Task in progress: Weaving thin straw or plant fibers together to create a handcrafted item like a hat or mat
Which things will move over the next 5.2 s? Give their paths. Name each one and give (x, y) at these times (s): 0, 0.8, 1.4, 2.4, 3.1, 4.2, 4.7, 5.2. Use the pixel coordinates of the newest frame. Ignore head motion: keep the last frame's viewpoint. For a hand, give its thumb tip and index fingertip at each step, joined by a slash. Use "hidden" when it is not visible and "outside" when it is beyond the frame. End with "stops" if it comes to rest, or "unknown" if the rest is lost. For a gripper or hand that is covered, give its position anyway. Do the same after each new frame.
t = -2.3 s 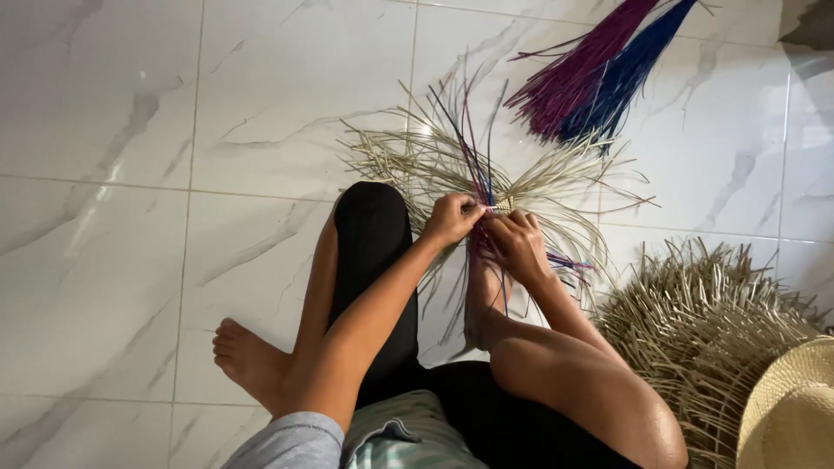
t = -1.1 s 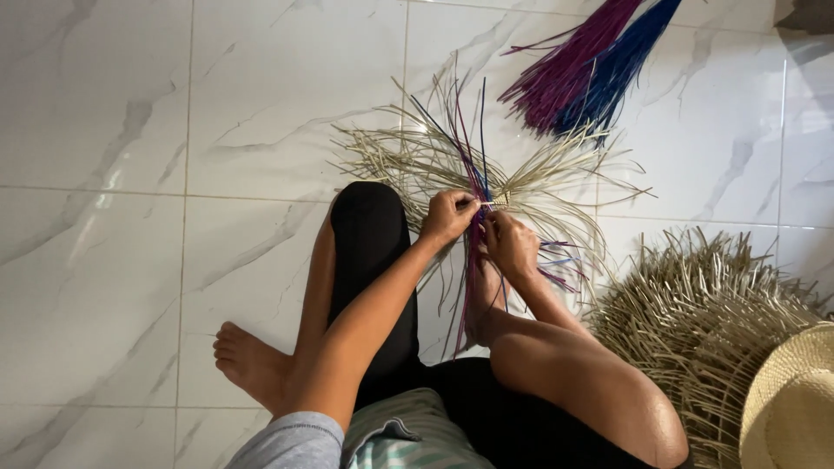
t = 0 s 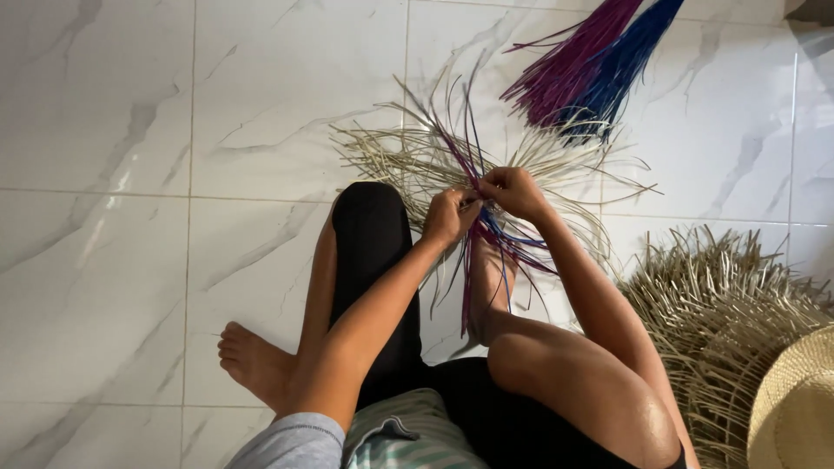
right hand: (479, 190)/(482, 191) (491, 220)/(491, 213) (485, 241)/(487, 240) (497, 215)/(498, 216) (501, 213)/(502, 210) (488, 213)/(485, 208) (482, 186)/(483, 184) (492, 235)/(489, 224)

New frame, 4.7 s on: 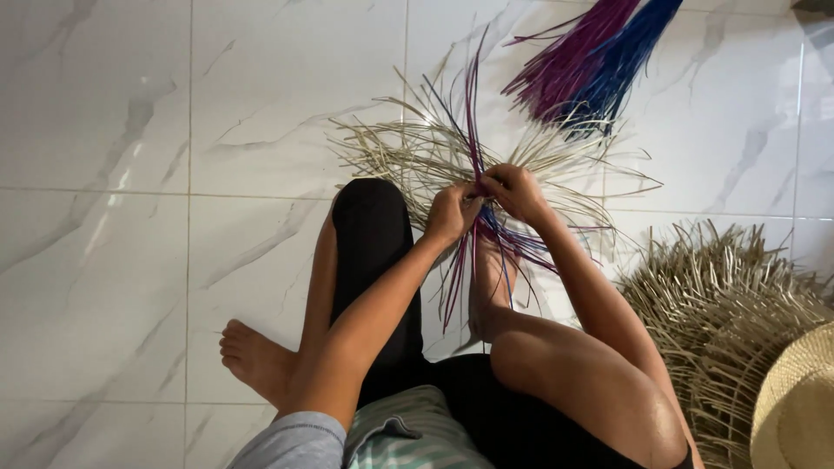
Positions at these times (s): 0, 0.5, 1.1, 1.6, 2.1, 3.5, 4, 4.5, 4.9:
left hand: (483, 199)/(482, 196) (481, 197)/(475, 200) (481, 200)/(476, 203) (485, 201)/(478, 204) (484, 203)/(478, 202) (480, 200)/(471, 210) (479, 202)/(466, 210) (482, 200)/(467, 208) (487, 198)/(479, 205)
right hand: (481, 182)/(482, 181) (491, 232)/(488, 221) (499, 211)/(504, 213) (488, 224)/(486, 216) (490, 197)/(489, 197) (490, 227)/(487, 234) (487, 220)/(488, 222) (487, 228)/(489, 221) (496, 184)/(490, 181)

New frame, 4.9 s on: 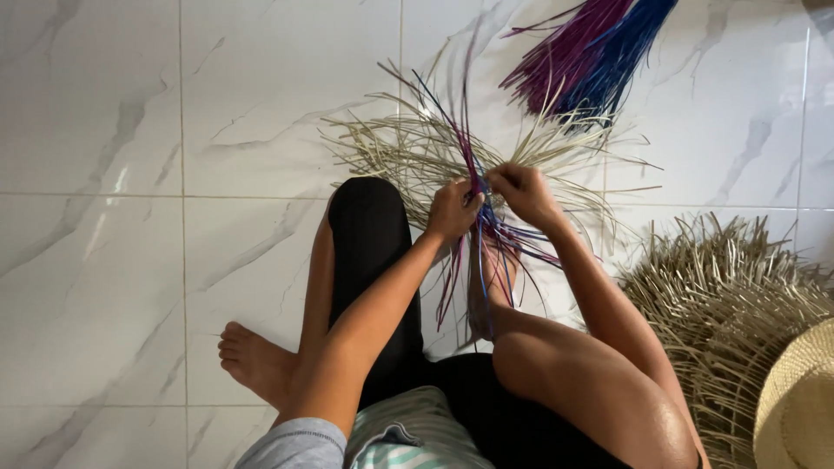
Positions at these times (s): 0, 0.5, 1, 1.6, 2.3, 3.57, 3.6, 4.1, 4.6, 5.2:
right hand: (492, 180)/(487, 177) (481, 182)/(484, 179) (494, 222)/(490, 218) (490, 223)/(486, 214) (485, 226)/(486, 219) (488, 234)/(490, 228) (488, 235)/(488, 230) (494, 212)/(496, 210) (491, 197)/(486, 192) (494, 183)/(495, 177)

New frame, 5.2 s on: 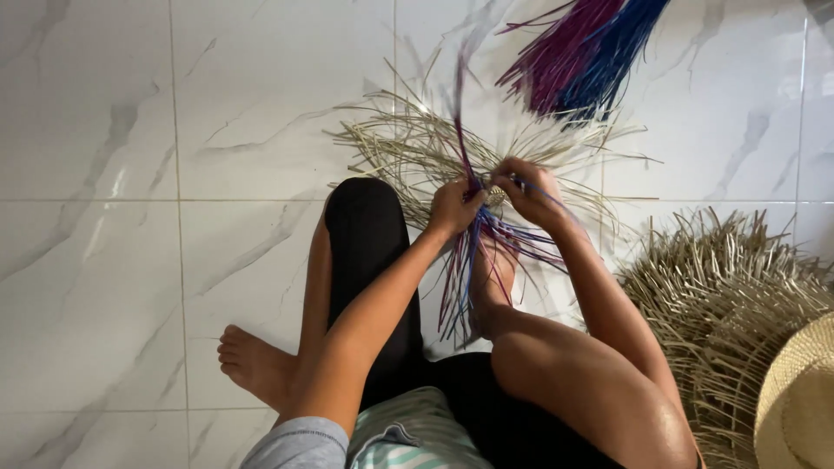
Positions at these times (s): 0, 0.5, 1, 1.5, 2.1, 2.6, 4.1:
left hand: (486, 196)/(478, 198) (494, 198)/(483, 202) (490, 197)/(476, 202) (489, 199)/(475, 205) (489, 185)/(472, 203) (450, 208)/(445, 206) (480, 196)/(476, 190)
right hand: (494, 182)/(494, 176) (501, 213)/(495, 209) (504, 258)/(495, 258) (492, 193)/(488, 188) (480, 191)/(479, 181) (506, 176)/(508, 177) (480, 194)/(478, 190)

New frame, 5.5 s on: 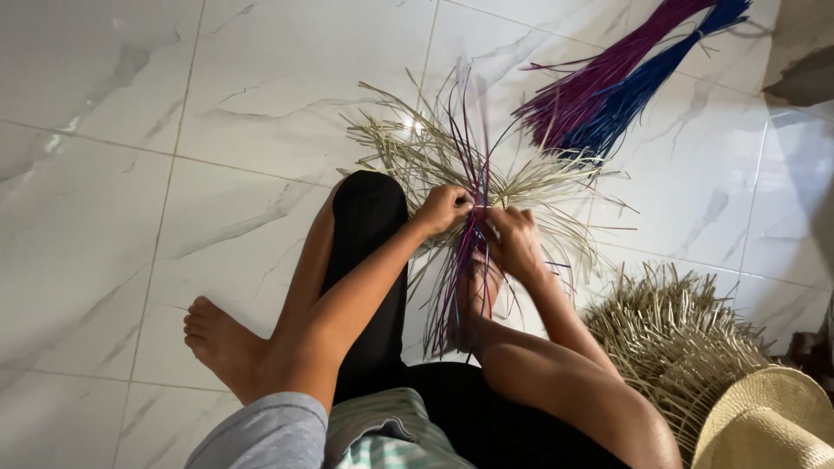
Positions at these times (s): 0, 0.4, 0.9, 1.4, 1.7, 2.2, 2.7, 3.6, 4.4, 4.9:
right hand: (483, 226)/(481, 220) (470, 228)/(473, 236) (476, 219)/(476, 225) (475, 231)/(473, 227) (480, 221)/(480, 228) (483, 206)/(481, 205) (480, 204)/(478, 203) (480, 231)/(481, 224) (480, 221)/(479, 225) (481, 200)/(480, 200)

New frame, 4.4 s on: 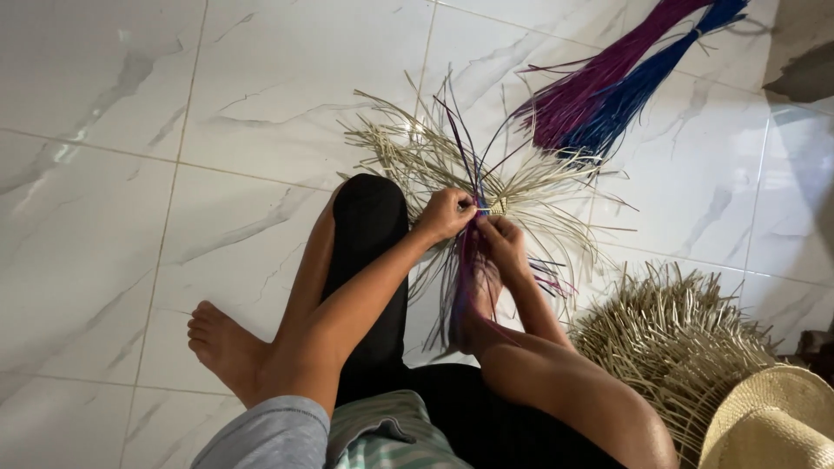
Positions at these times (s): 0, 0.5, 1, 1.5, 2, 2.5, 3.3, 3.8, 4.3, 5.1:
right hand: (480, 221)/(479, 225) (481, 200)/(480, 199) (483, 206)/(483, 202) (479, 233)/(478, 229) (475, 232)/(482, 229) (482, 236)/(487, 231) (475, 233)/(477, 233) (485, 196)/(487, 192) (483, 201)/(487, 200) (476, 243)/(475, 236)

